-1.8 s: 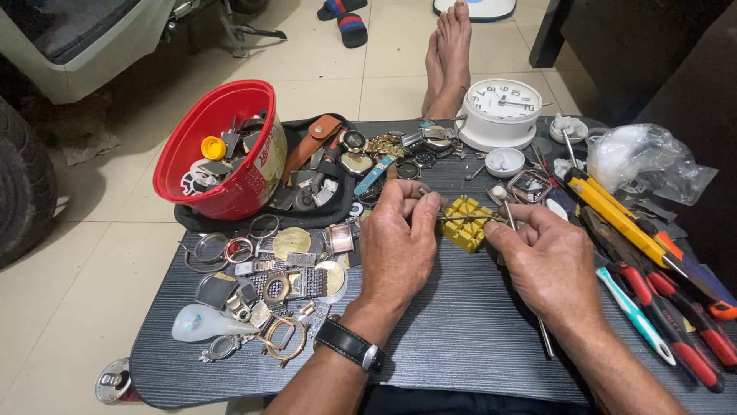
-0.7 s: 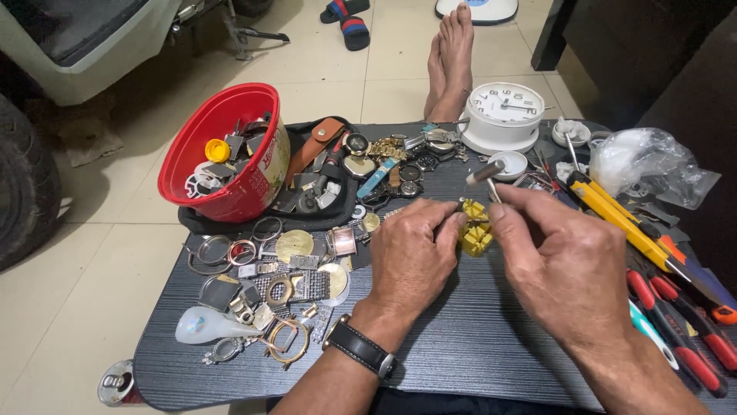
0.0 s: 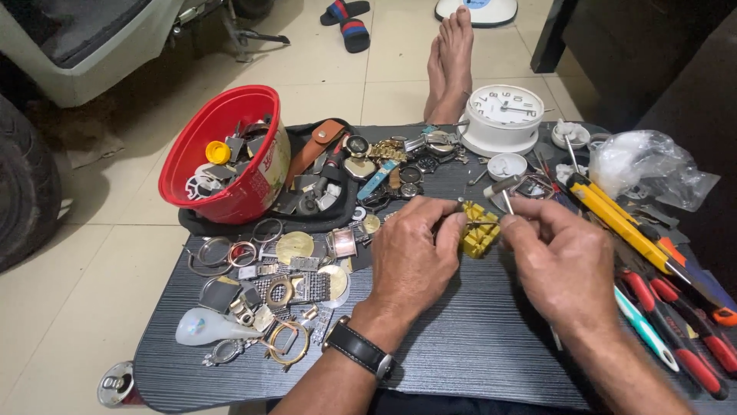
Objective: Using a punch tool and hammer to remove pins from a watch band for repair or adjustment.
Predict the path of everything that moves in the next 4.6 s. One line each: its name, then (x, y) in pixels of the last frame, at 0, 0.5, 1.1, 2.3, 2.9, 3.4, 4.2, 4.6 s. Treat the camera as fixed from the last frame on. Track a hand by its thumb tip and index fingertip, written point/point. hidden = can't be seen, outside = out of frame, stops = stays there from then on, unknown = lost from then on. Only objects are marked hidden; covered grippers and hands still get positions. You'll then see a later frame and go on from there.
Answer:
small metal watchmaker's hammer: (508, 204) (508, 215) (502, 217) stops
thin metal pin punch: (461, 203) (446, 199) (437, 199) stops
left hand: (457, 218)/(457, 216) (451, 214)/(450, 208) (444, 211)/(444, 209) stops
right hand: (514, 227)/(517, 207) (507, 233)/(510, 219) stops

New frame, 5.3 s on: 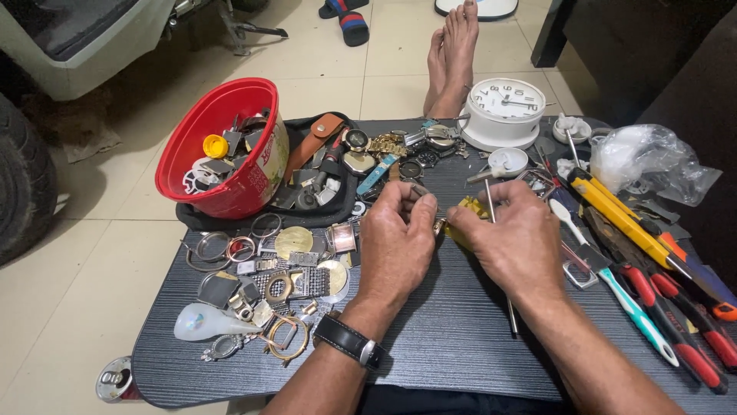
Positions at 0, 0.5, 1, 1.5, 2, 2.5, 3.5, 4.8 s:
small metal watchmaker's hammer: (491, 203) (496, 202) (502, 205) (501, 205) (502, 206) (501, 207) (495, 185) (513, 208)
watch with metal link band: (441, 224) (445, 219) (460, 218) (460, 219) (460, 219) (459, 218) (478, 217) (457, 220)
thin metal pin punch: (419, 191) (418, 191) (439, 196) (438, 196) (438, 195) (437, 195) (466, 194) (415, 198)
left hand: (422, 201)/(428, 201) (424, 201)/(429, 198) (442, 207)/(444, 202) (442, 205)/(446, 202) (443, 206)/(444, 201) (442, 205)/(444, 202) (457, 211)/(460, 205) (449, 240)/(436, 216)
right hand: (460, 213)/(487, 198) (467, 213)/(486, 204) (477, 221)/(490, 207) (477, 220)/(490, 207) (476, 221)/(490, 208) (477, 220)/(488, 207) (509, 201)/(498, 210) (505, 228)/(501, 221)

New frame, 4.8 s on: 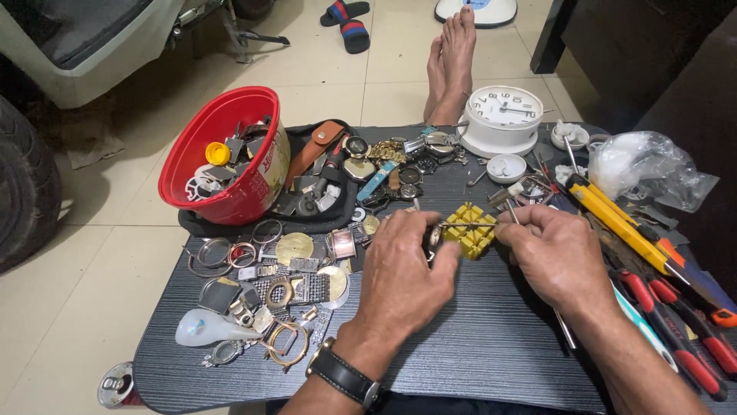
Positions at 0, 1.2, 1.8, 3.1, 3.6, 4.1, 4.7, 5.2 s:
watch with metal link band: (458, 226) (489, 214) (479, 215) (455, 225) (454, 229) (451, 230) (447, 229) (445, 229)
thin metal pin punch: (417, 205) hidden (438, 200) (412, 199) (409, 201) (404, 201) (405, 203) (395, 194)
left hand: (450, 247)/(437, 223) (478, 226)/(475, 204) (451, 217)/(452, 223) (429, 213)/(432, 227) (428, 215)/(427, 225) (427, 221)/(423, 228) (412, 219)/(422, 233) (402, 202)/(387, 154)
right hand: (506, 234)/(502, 228) (492, 230)/(493, 211) (492, 229)/(497, 216) (493, 228)/(491, 226) (489, 233)/(489, 228) stops

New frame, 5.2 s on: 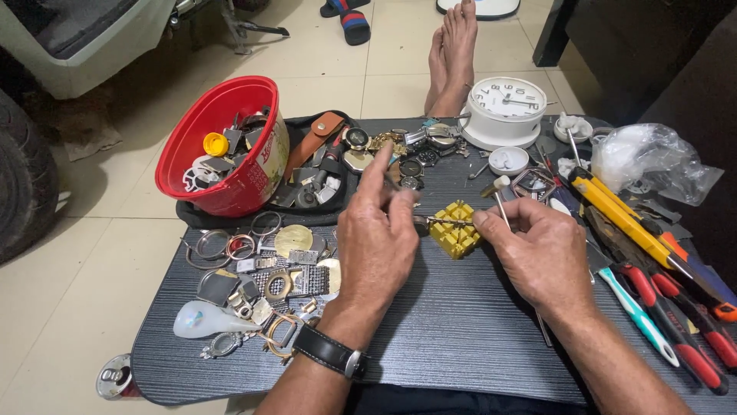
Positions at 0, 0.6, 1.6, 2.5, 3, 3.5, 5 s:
small metal watchmaker's hammer: (502, 210) (502, 209) (502, 209) (502, 209) (523, 185) (486, 179) (472, 187)
watch with metal link band: (444, 221) (447, 220) (448, 220) (448, 220) (462, 224) stops
thin metal pin punch: (394, 184) (418, 195) (416, 192) (416, 190) (433, 195) (446, 193) (447, 199)
left hand: (401, 193)/(386, 143) (412, 193)/(420, 192) (421, 195)/(423, 198) (419, 194)/(423, 196) (436, 205)/(435, 199) (448, 207)/(446, 204) (444, 213)/(444, 205)
right hand: (484, 224)/(490, 223) (482, 222)/(488, 221) (481, 221)/(488, 219) (481, 222)/(489, 219) (511, 197)/(512, 209) (496, 200)/(493, 189) (493, 205)/(485, 195)

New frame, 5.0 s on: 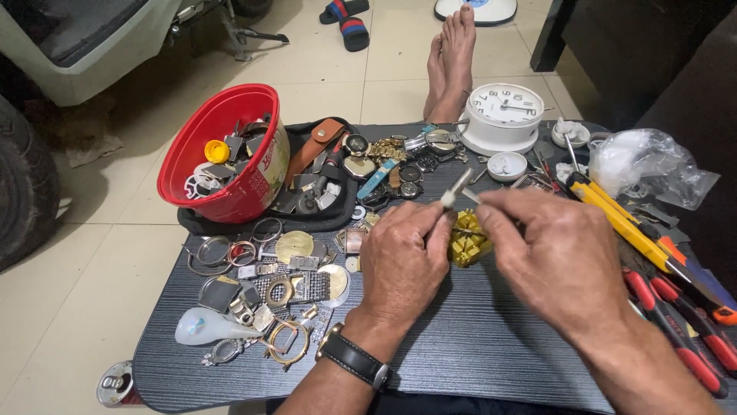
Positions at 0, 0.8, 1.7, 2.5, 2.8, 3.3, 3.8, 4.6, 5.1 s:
small metal watchmaker's hammer: (472, 196) (502, 227) (495, 221) (497, 216) (500, 213) stops
thin metal pin punch: (447, 207) (436, 205) (439, 202) (408, 200) hidden hidden hidden hidden hidden
left hand: (444, 221)/(444, 213) (440, 217)/(443, 216) (445, 217)/(447, 213) (414, 210)/(410, 165) (432, 235)/(429, 217) (440, 229)/(440, 224) (441, 227)/(438, 219) (439, 229)/(443, 224) (440, 227)/(443, 223)
right hand: (493, 214)/(485, 204) (485, 242)/(496, 236) (490, 243)/(488, 237) (485, 241)/(483, 233) (489, 236)/(484, 230) (490, 235)/(487, 230) (496, 235)/(488, 230) (500, 235)/(491, 229) (496, 237)/(492, 236)

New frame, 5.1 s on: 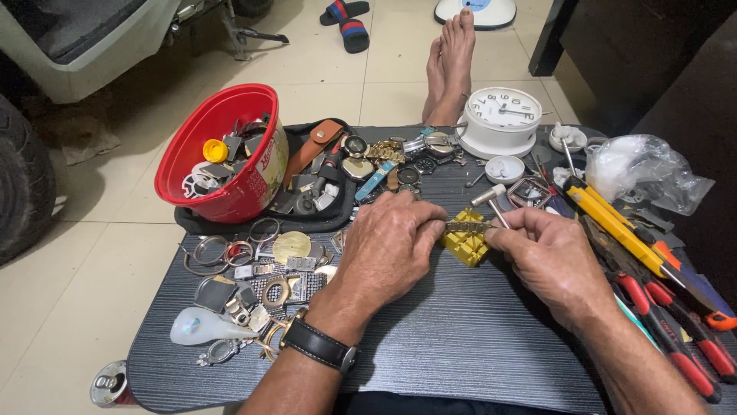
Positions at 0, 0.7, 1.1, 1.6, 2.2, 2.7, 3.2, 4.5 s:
thin metal pin punch: hidden hidden hidden hidden hidden hidden (416, 188) (434, 208)
left hand: (437, 228)/(440, 224) (425, 227)/(437, 220) (430, 224)/(440, 224) (438, 230)/(446, 225) (441, 223)/(448, 220) (443, 233)/(445, 216) (435, 201)/(405, 148) (429, 226)/(420, 225)
right hand: (493, 238)/(488, 237) (489, 242)/(488, 240) (486, 242)/(486, 240) (487, 225)/(491, 241) (501, 223)/(500, 234) (508, 228)/(505, 237) (501, 240)/(504, 233) (497, 243)/(495, 224)

